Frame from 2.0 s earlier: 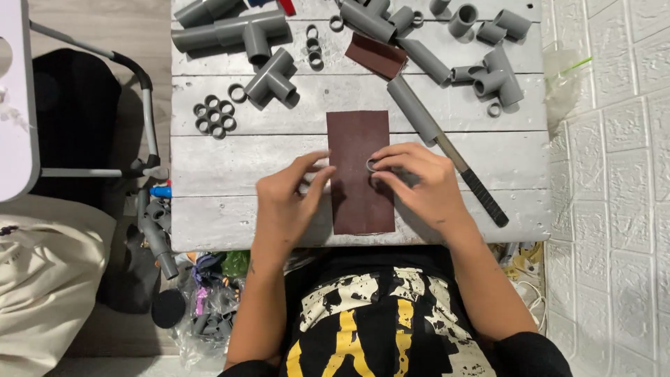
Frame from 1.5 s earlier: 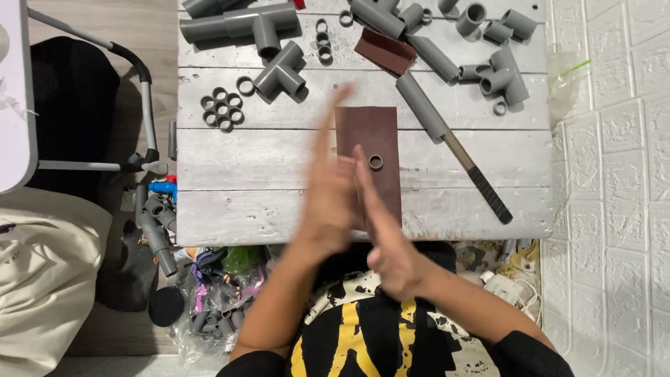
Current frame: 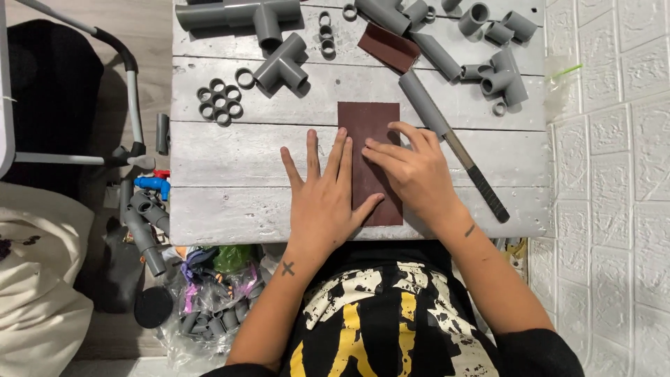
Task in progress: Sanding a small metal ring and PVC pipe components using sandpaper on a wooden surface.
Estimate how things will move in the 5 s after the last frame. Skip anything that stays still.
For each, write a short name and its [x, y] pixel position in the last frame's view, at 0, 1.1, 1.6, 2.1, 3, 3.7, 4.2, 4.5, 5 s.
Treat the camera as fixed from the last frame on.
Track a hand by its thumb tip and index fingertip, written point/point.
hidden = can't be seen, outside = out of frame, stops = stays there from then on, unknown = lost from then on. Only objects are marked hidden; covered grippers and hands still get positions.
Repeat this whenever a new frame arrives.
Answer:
left hand: [382, 196]/[345, 139] [373, 198]/[340, 139] [379, 207]/[346, 147] [374, 207]/[344, 146] [383, 202]/[342, 144] [383, 200]/[343, 142] [382, 200]/[344, 142] [382, 199]/[343, 141] [371, 199]/[342, 138]
right hand: [377, 160]/[367, 150] [373, 176]/[361, 170] [366, 156]/[356, 151] [366, 176]/[356, 166] [361, 97]/[353, 91] [357, 107]/[347, 102] [355, 115]/[345, 107] [354, 124]/[344, 114] [359, 191]/[350, 185]

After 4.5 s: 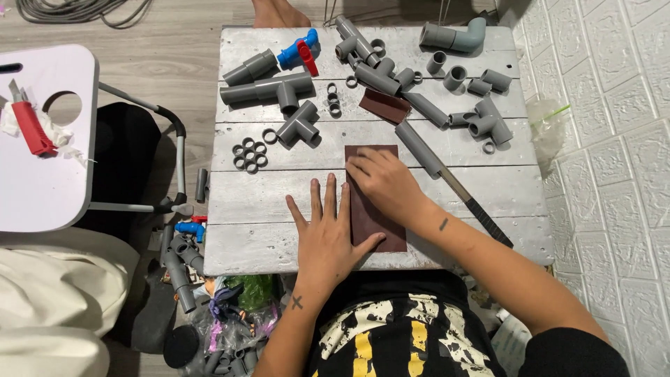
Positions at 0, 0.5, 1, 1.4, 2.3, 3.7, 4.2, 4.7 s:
flat maroon sandpaper sheet: [375, 198] [374, 194] [373, 198] [374, 194] [374, 195] [373, 196] [370, 195] [347, 212]
left hand: [383, 236]/[345, 186] [374, 237]/[344, 183] [383, 235]/[344, 186] [375, 236]/[344, 185] [377, 236]/[345, 185] [381, 233]/[344, 186] [373, 234]/[346, 194] [375, 227]/[363, 198]
right hand: [354, 171]/[345, 163] [361, 228]/[352, 222] [357, 162]/[350, 154] [363, 208]/[353, 203] [362, 212]/[353, 202] [376, 183]/[366, 176] [409, 218]/[401, 211] [401, 211]/[393, 208]

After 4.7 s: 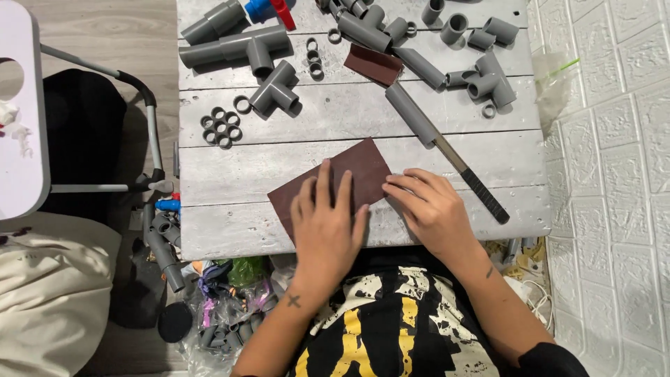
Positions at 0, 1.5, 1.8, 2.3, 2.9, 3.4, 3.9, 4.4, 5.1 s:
small gray ring: hidden hidden hidden hidden [389, 190] [417, 245] [402, 25] [379, 40] [353, 58]
flat maroon sandpaper sheet: [333, 191] [334, 174] [333, 171] [333, 172] [332, 180] [338, 163] [354, 83] [354, 74] [351, 52]
left hand: [364, 206]/[350, 174] [379, 193]/[347, 158] [379, 191]/[348, 154] [377, 193]/[347, 156] [360, 203]/[345, 150] [350, 189]/[334, 152] [367, 69]/[346, 60] [335, 64]/[341, 46] [337, 90]/[349, 68]
right hand: [392, 189]/[383, 185] [387, 172]/[374, 163] [386, 175]/[372, 167] [387, 184]/[374, 177] [378, 195]/[384, 171] [422, 254]/[433, 224] [390, 30]/[410, 25] [365, 61]/[358, 50] [346, 62]/[349, 46]

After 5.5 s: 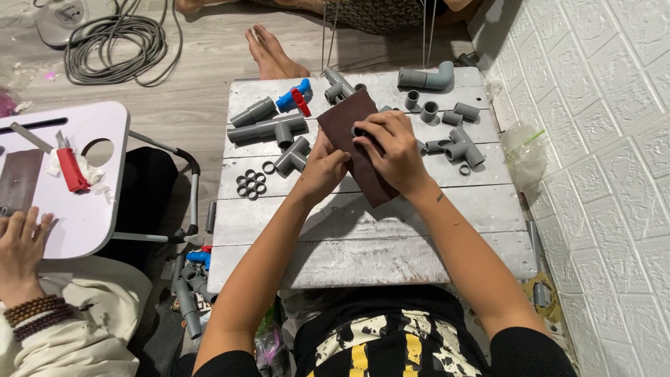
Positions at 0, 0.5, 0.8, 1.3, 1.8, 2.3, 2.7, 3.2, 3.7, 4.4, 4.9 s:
small gray ring: [358, 132] [355, 137] [366, 151] [383, 175] [400, 199] hidden hidden hidden hidden hidden hidden
flat maroon sandpaper sheet: [360, 147] [360, 148] [364, 152] [367, 158] [355, 204] [361, 208] [359, 208] [360, 211] [361, 208] [359, 209] [355, 213]
left hand: [349, 160]/[341, 116] [350, 149]/[357, 126] [353, 160]/[363, 132] [349, 171]/[347, 125] [343, 214]/[339, 161] [365, 237]/[340, 208] [366, 236]/[336, 208] [369, 239]/[336, 210] [369, 237]/[337, 207] [365, 237]/[358, 232] [397, 294]/[366, 249]
right hand: [351, 135]/[355, 122] [355, 140]/[348, 139] [356, 138]/[350, 135] [353, 149]/[352, 139] [401, 201]/[395, 193] [363, 225]/[356, 223] [362, 217]/[355, 217] [355, 205]/[348, 204] [342, 196]/[339, 192] [346, 207]/[342, 206] [340, 220]/[337, 213]

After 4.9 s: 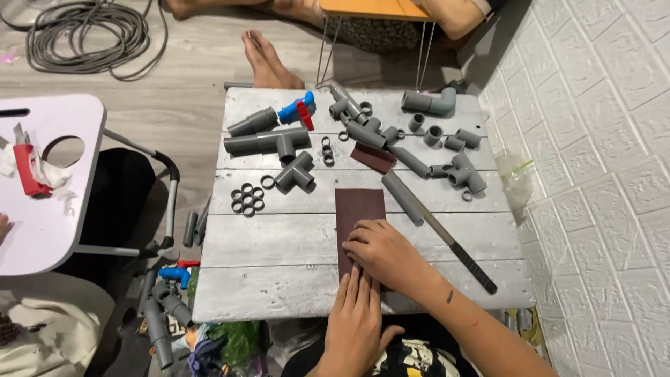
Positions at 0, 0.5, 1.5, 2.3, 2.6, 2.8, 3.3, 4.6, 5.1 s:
left hand: [402, 329]/[372, 281] [371, 298]/[375, 268] [376, 285]/[382, 269] stops
right hand: [351, 254]/[347, 246] [356, 222]/[347, 217] [354, 248]/[345, 247] [352, 240]/[345, 237] [355, 259]/[346, 255] [351, 245]/[344, 241] [345, 239]/[341, 235] [350, 258]/[348, 261] [353, 249]/[351, 249]

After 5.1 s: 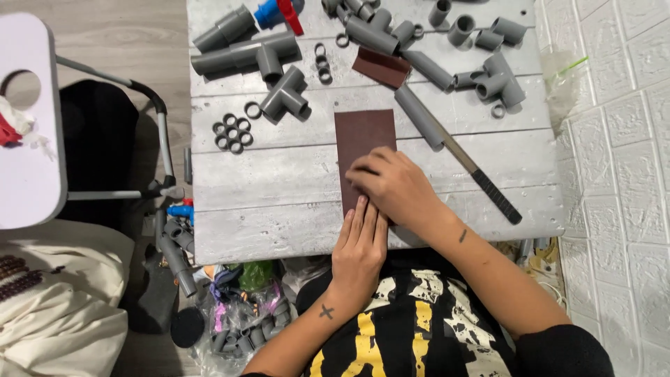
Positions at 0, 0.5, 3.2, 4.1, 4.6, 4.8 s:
small gray ring: hidden [355, 149] [365, 166] hidden hidden [395, 157]
flat maroon sandpaper sheet: [367, 168] [365, 170] [365, 170] [369, 154] [369, 155] [360, 158]
left hand: [380, 219]/[385, 201] [477, 259]/[475, 187] [325, 333]/[324, 331] [368, 187]/[343, 144] [365, 187]/[342, 144] [347, 184]/[338, 139]
right hand: [354, 177]/[353, 177] [422, 224]/[396, 187] [368, 174]/[369, 172] [371, 155]/[365, 146] [379, 150]/[377, 141] [397, 163]/[395, 151]

